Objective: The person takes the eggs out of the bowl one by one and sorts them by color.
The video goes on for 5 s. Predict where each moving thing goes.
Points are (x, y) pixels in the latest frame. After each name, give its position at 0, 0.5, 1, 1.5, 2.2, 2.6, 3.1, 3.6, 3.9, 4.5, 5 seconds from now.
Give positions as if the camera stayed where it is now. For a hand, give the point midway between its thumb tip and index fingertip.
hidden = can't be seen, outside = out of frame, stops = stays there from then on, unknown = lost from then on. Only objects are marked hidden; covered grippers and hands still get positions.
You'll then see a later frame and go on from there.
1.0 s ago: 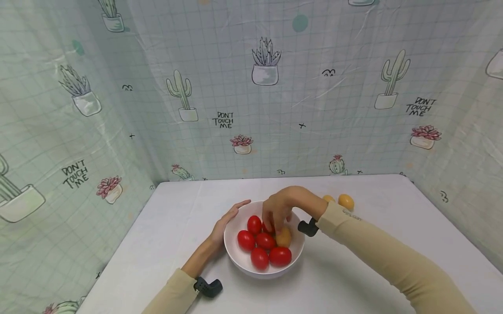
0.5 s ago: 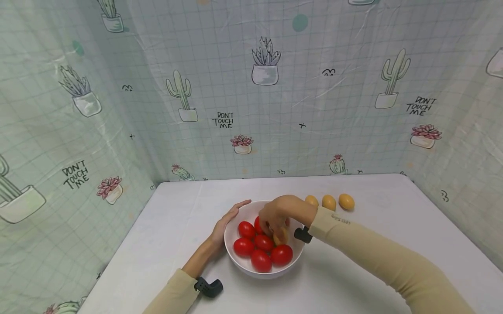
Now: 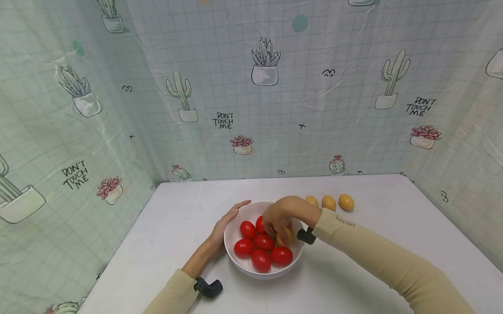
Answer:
yellow egg: (284, 236) (285, 235) (285, 232) (283, 224) (290, 209) (300, 206) (326, 201) (345, 200) (353, 197) (364, 195) (365, 197)
right hand: (279, 243) (282, 241) (280, 235) (279, 229) (281, 215) (292, 210) (319, 206) (337, 202) (346, 199) (360, 194) (366, 196)

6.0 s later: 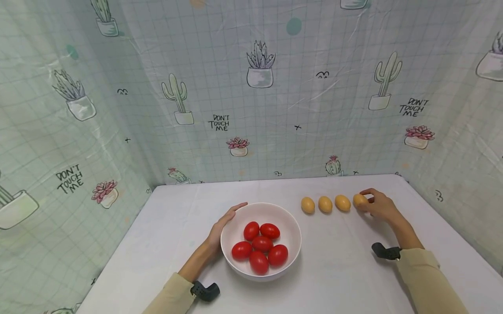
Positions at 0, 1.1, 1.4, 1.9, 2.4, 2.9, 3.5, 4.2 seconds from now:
right hand: (361, 201) (359, 200) (360, 201) (360, 202) (359, 201) (360, 202) (363, 201) (354, 188)

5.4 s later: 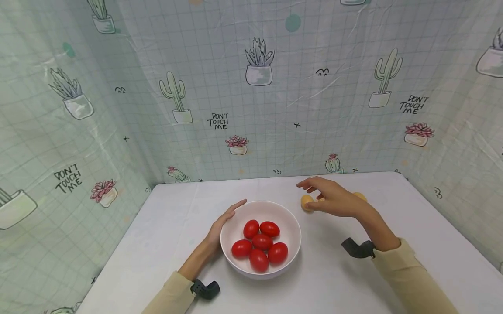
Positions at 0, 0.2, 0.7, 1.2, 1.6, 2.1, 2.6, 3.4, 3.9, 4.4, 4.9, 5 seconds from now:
red egg: (241, 249) (241, 249) (241, 249) (241, 249) (241, 249) (240, 250) (241, 252) (241, 245) (246, 234) (259, 224) (273, 214) (275, 213)
right hand: (300, 198) (287, 200) (256, 215) (242, 237) (237, 246) (236, 254) (237, 258) (239, 251) (243, 239) (255, 229) (268, 221) (269, 219)

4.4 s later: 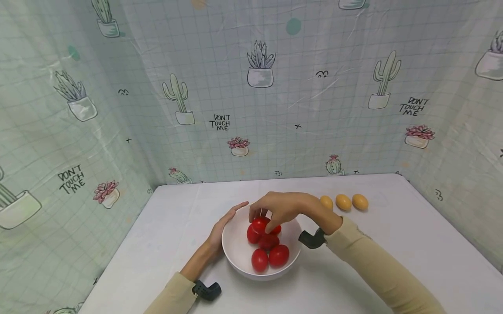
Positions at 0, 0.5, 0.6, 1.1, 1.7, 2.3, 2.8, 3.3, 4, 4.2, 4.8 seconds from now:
red egg: (261, 225) (274, 215) (277, 214) (290, 208) (312, 210) (320, 219) (321, 224) (320, 229) stops
right hand: (256, 229) (270, 221) (271, 219) (285, 211) (308, 214) (316, 220) (316, 224) (317, 229) stops

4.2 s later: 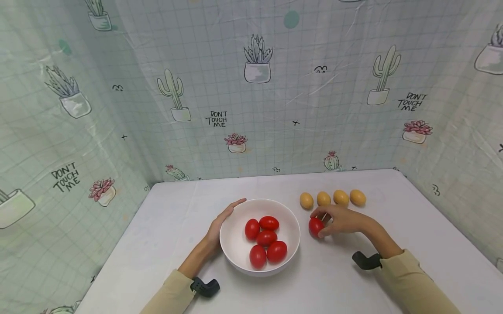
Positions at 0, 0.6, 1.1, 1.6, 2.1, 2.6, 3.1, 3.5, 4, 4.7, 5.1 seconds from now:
right hand: (314, 229) (315, 228) (316, 227) (318, 221) (316, 213) (304, 208) (282, 207) (261, 212) (248, 221) (245, 232) (243, 238)

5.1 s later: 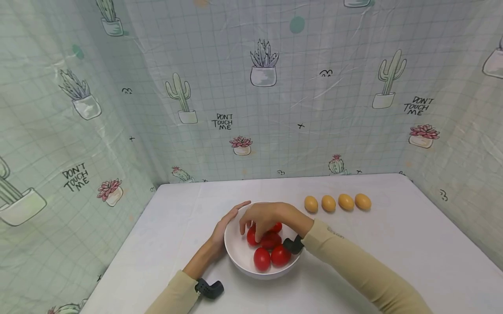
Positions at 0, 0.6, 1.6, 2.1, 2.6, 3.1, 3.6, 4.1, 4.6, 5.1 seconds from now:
red egg: (253, 236) (252, 239) (254, 229) (262, 223) (276, 217) (295, 211) (316, 207) (336, 210) (343, 219) (343, 225)
right hand: (247, 240) (248, 245) (249, 236) (257, 229) (273, 224) (291, 216) (312, 211) (329, 209) (339, 223) (339, 227)

